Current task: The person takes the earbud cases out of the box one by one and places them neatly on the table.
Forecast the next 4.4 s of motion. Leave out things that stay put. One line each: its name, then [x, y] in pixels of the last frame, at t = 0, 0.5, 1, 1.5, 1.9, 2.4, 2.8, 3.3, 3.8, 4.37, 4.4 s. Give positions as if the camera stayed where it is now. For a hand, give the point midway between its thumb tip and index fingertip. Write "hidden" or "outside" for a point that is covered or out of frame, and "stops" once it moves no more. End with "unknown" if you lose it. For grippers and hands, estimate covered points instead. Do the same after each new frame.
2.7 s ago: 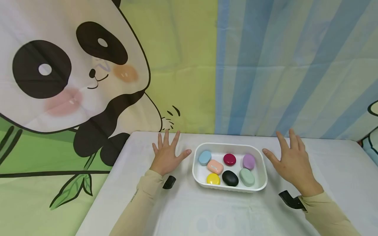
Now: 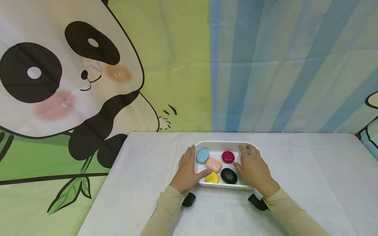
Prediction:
purple earbud case: [246, 157] [246, 155] [243, 156] [240, 156] [239, 157] [240, 156] [243, 155] [250, 152] [260, 149] [268, 147] [268, 147]
right hand: [237, 156] [240, 158] [241, 158] [242, 159] [240, 160] [240, 156] [242, 154] [250, 151] [259, 147] [267, 145] [268, 145]

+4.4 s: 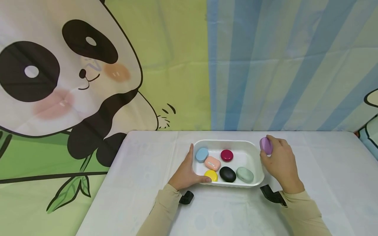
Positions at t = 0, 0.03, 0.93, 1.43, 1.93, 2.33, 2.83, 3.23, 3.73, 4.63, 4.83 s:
purple earbud case: [266, 146] [266, 146] [270, 150] [269, 152] stops
right hand: [266, 144] [266, 144] [269, 148] [269, 151] [270, 150] [268, 147] [263, 147] [255, 151] [240, 161] [241, 176] [241, 175]

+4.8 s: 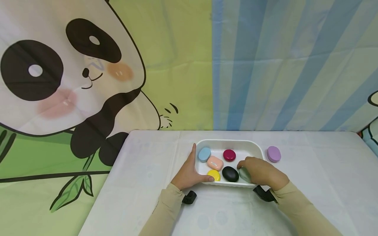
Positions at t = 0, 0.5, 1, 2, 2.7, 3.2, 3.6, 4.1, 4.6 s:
mint green earbud case: [245, 174] [244, 173] [245, 168] [255, 157] [265, 153] [277, 151] [283, 151] [285, 151] [286, 152]
right hand: [244, 175] [243, 172] [244, 167] [252, 157] [264, 152] [276, 151] [281, 150] [284, 150] [286, 151]

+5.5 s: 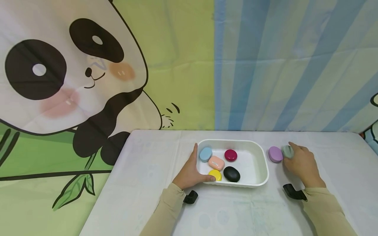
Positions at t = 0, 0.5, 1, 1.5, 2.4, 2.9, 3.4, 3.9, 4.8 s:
black earbud case: [232, 174] [232, 174] [232, 174] [232, 174] [232, 174] [231, 174] [232, 174] [233, 172] [241, 165]
right hand: [288, 151] [282, 148] [269, 149] [248, 155] [230, 170] [227, 175] [228, 177] [229, 174] [237, 166]

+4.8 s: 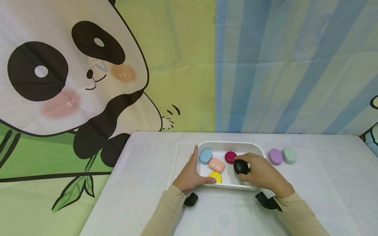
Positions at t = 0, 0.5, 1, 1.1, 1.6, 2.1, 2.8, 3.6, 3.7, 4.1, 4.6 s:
black earbud case: [241, 167] [250, 162] [260, 159] [262, 159] [274, 156] [286, 155] [303, 152] stops
right hand: [237, 168] [246, 164] [256, 160] [259, 160] [271, 158] [283, 156] [299, 154] stops

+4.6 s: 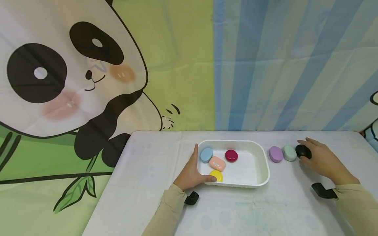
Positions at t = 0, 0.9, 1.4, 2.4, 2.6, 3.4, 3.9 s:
right hand: [299, 151] [275, 148] [261, 150] [234, 158] [231, 159] [227, 160] [229, 162]

